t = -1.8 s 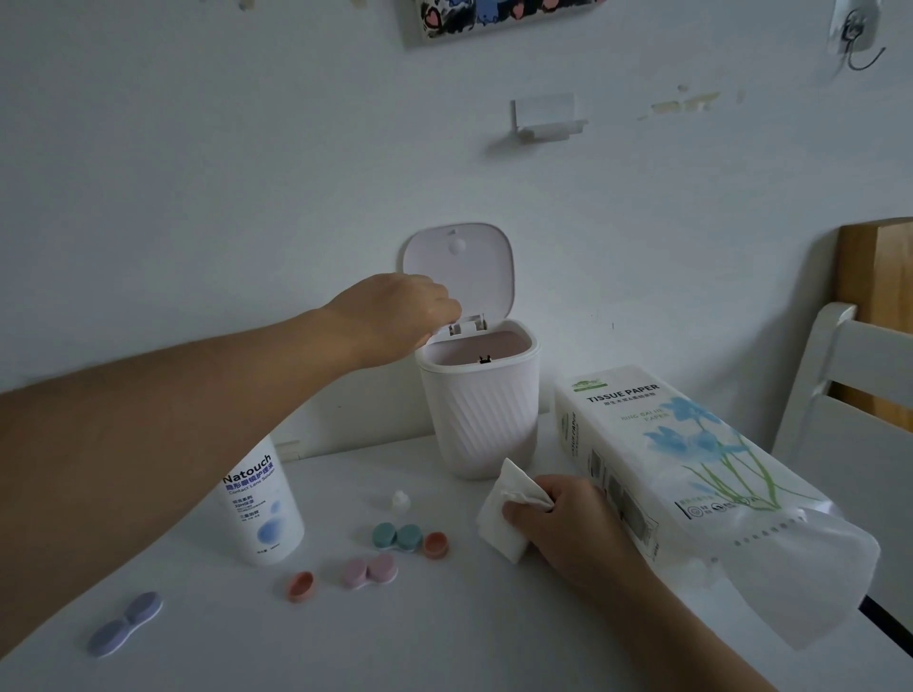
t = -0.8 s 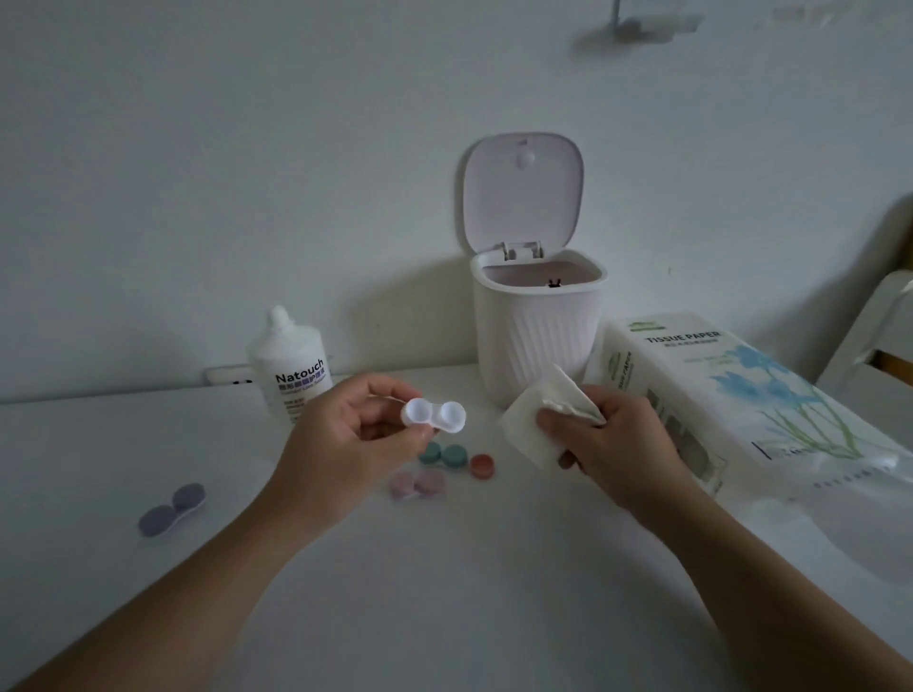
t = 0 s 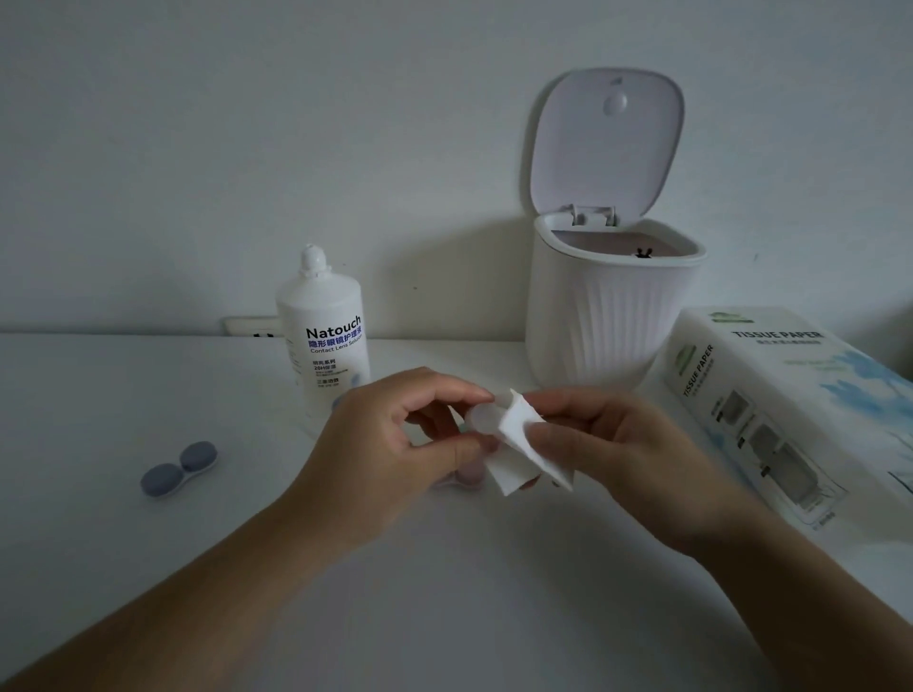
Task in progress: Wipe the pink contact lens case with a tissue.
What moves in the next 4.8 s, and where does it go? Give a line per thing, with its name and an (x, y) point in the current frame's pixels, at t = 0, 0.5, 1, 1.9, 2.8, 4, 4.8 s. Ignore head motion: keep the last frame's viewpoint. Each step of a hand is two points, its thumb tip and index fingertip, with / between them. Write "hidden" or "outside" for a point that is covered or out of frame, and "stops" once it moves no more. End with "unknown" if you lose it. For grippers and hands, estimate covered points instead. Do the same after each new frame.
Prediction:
white contact lens case base: (492, 419) (497, 437) (499, 446) (498, 440) (480, 422) (483, 424) (495, 460)
folded white tissue: (525, 445) (527, 477) (537, 474) (533, 468) (534, 400) (533, 435) (528, 443)
left hand: (489, 443)/(492, 400) (495, 455)/(498, 422) (502, 470)/(495, 434) (496, 453)/(492, 424) (465, 420)/(491, 380) (484, 452)/(482, 420) (515, 488)/(485, 457)
right hand: (530, 429)/(501, 417) (519, 448)/(513, 475) (523, 451)/(518, 478) (520, 441)/(514, 471) (555, 380)/(533, 401) (520, 421)/(501, 441) (517, 427)/(513, 473)

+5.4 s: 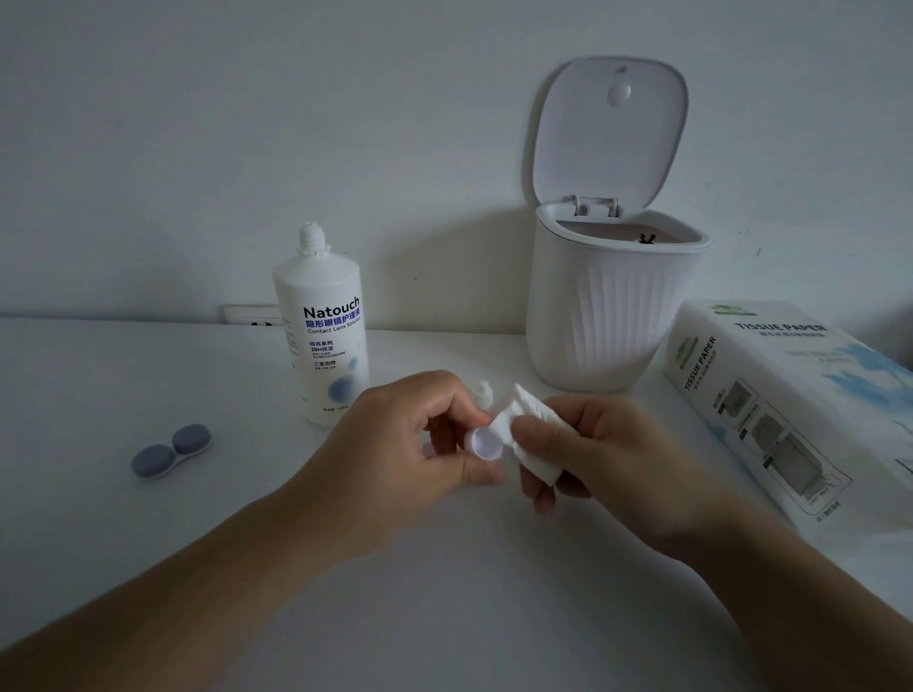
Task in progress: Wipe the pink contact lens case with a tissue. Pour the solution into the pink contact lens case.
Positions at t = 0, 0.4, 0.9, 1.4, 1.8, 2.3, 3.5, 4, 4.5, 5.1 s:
white contact lens case base: (489, 442) (482, 442) (475, 395) (482, 406) (498, 427) (508, 420) (498, 419) (496, 423) stops
folded white tissue: (528, 431) (517, 470) (582, 385) hidden hidden hidden (608, 392) stops
Natouch solution bottle: (322, 330) (322, 330) (322, 330) (322, 330) (322, 330) (322, 330) (364, 326) (388, 358) (396, 370) (402, 376)
left hand: (507, 471)/(484, 441) (480, 447)/(495, 422) (482, 408)/(455, 401) (492, 428)/(470, 398) (498, 442)/(488, 415) (313, 302)/(261, 237) (384, 386)/(357, 293) (381, 405)/(377, 321) (370, 401)/(383, 323) (362, 398)/(386, 326)
right hand: (511, 416)/(515, 463) (494, 462)/(511, 494) (576, 372)/(563, 360) (536, 402)/(535, 362) (517, 447)/(502, 422) (523, 426)/(512, 427) (513, 433)/(502, 410) (517, 440)/(498, 416) (509, 436)/(497, 415) (503, 438)/(498, 417)

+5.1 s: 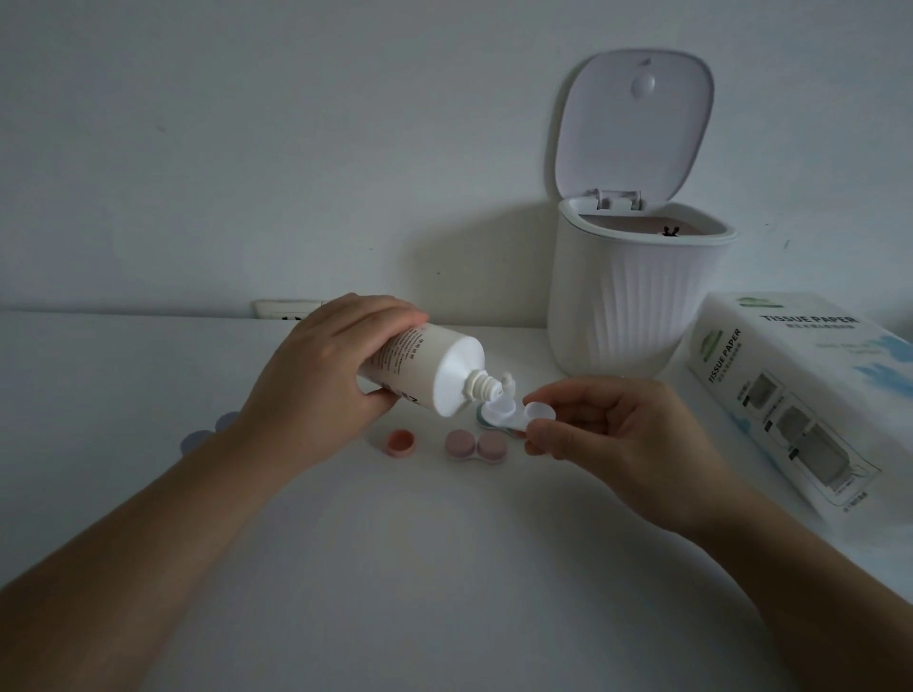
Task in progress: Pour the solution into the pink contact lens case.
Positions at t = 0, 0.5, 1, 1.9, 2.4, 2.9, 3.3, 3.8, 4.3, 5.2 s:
white contact lens case base: (518, 414) (517, 421) (515, 421) (515, 422) (517, 420) (518, 418) (518, 412) (502, 478) (501, 500) (463, 492)
Natouch solution bottle: (428, 367) (425, 368) (426, 367) (425, 366) (426, 364) (426, 364) (419, 350) (396, 326) (394, 320) (401, 325)
left hand: (390, 388)/(413, 319) (380, 382)/(413, 319) (379, 374)/(410, 315) (380, 375)/(411, 316) (381, 379)/(411, 318) (386, 377)/(411, 315) (397, 387)/(403, 310) (400, 375)/(384, 298) stops
right hand: (528, 426)/(523, 405) (534, 431)/(521, 416) (532, 432)/(520, 413) (528, 433)/(522, 420) (529, 429)/(522, 417) (534, 428)/(522, 411) (538, 425)/(520, 405) (518, 488)/(494, 447) (519, 514)/(505, 468) (481, 550)/(475, 482)

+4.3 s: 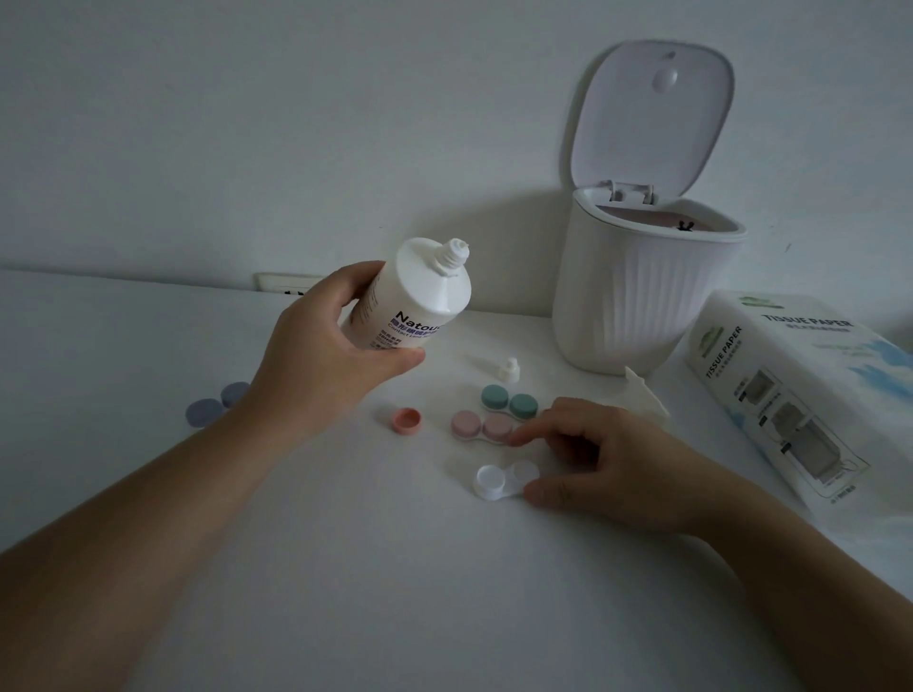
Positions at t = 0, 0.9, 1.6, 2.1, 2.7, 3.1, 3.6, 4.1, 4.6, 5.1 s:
white contact lens case base: (506, 479) (471, 470) (490, 442) (519, 407) (524, 406) (522, 407) (520, 409) (519, 409) (519, 410) (523, 402)
Natouch solution bottle: (409, 298) (416, 304) (413, 316) (424, 347) (429, 347) (430, 347) (432, 349) (430, 350) (431, 352) (423, 339)
left hand: (417, 354)/(399, 276) (416, 358)/(402, 278) (401, 360)/(402, 284) (399, 376)/(416, 304) (401, 365)/(422, 301) (397, 358)/(421, 299) (396, 355)/(423, 302) (395, 357)/(424, 306) (394, 357)/(425, 307) (407, 372)/(416, 300)
right hand: (524, 494)/(512, 449) (490, 525)/(482, 461) (506, 462)/(496, 433) (536, 426)/(532, 415) (544, 421)/(533, 406) (537, 425)/(532, 409) (536, 424)/(533, 410) (536, 425)/(532, 414) (534, 426)/(533, 416) (544, 419)/(536, 405)

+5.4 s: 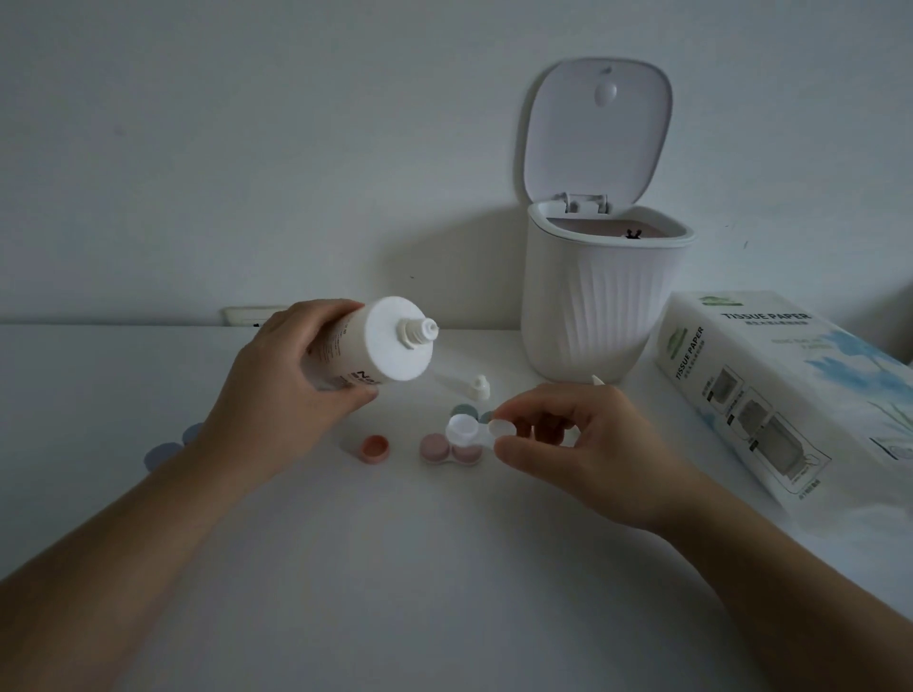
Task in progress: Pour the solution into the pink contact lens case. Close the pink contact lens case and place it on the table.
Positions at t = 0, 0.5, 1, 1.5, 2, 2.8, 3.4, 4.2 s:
white contact lens case base: (481, 431) (467, 496) (466, 501) (466, 502) (467, 501) (466, 497) (460, 478) (465, 474)
Natouch solution bottle: (371, 344) (352, 333) (336, 332) (330, 326) stops
salmon-pink lens case cap: (549, 431) (549, 431) (549, 431) (549, 431) (549, 431) (510, 430) (487, 460) (487, 471)
left hand: (372, 396)/(360, 317) (379, 376)/(349, 311) (366, 361)/(341, 322) (350, 340)/(289, 270) (458, 514)/(457, 459) (460, 513)/(453, 489) (454, 494)/(451, 466) (456, 488)/(459, 460)
right hand: (503, 443)/(492, 428) (486, 504)/(473, 482) (485, 510)/(471, 482) (495, 487)/(490, 466) (507, 453)/(511, 415) (513, 448)/(508, 423) (492, 480)/(471, 443) (481, 513)/(478, 466)

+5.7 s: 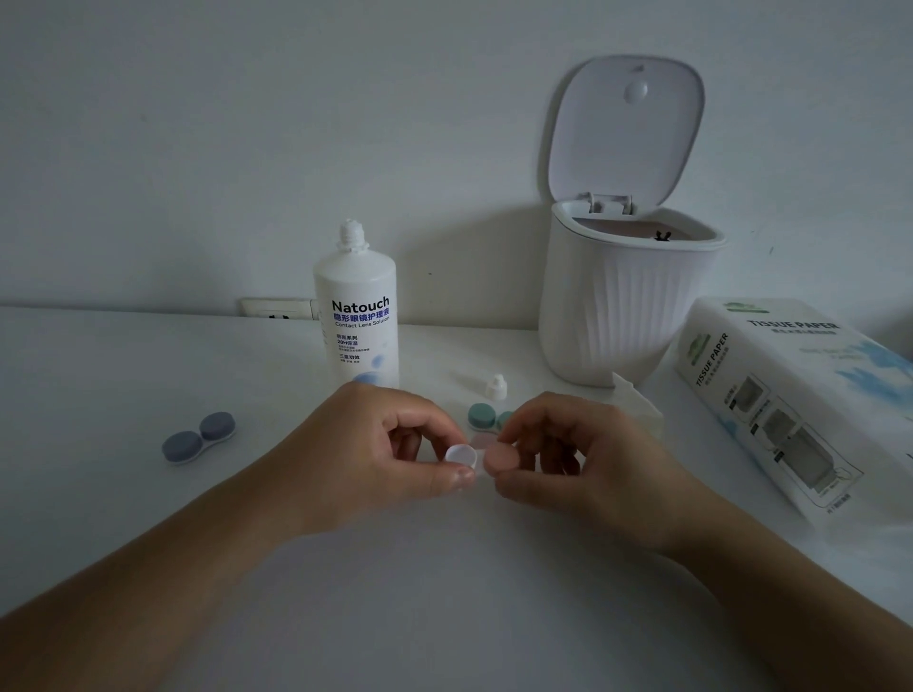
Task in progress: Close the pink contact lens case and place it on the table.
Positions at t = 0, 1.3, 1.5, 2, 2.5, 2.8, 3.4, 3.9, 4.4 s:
salmon-pink lens case cap: hidden hidden hidden hidden (390, 443) (400, 436) (464, 432) (471, 444) (475, 445)
left hand: (472, 473)/(468, 452) (471, 480)/(467, 454) (472, 482)/(468, 456) (476, 486)/(476, 439) (415, 453)/(423, 412) (415, 440)/(430, 416) (480, 456)/(461, 427) (484, 461)/(465, 438) (474, 464)/(476, 450)

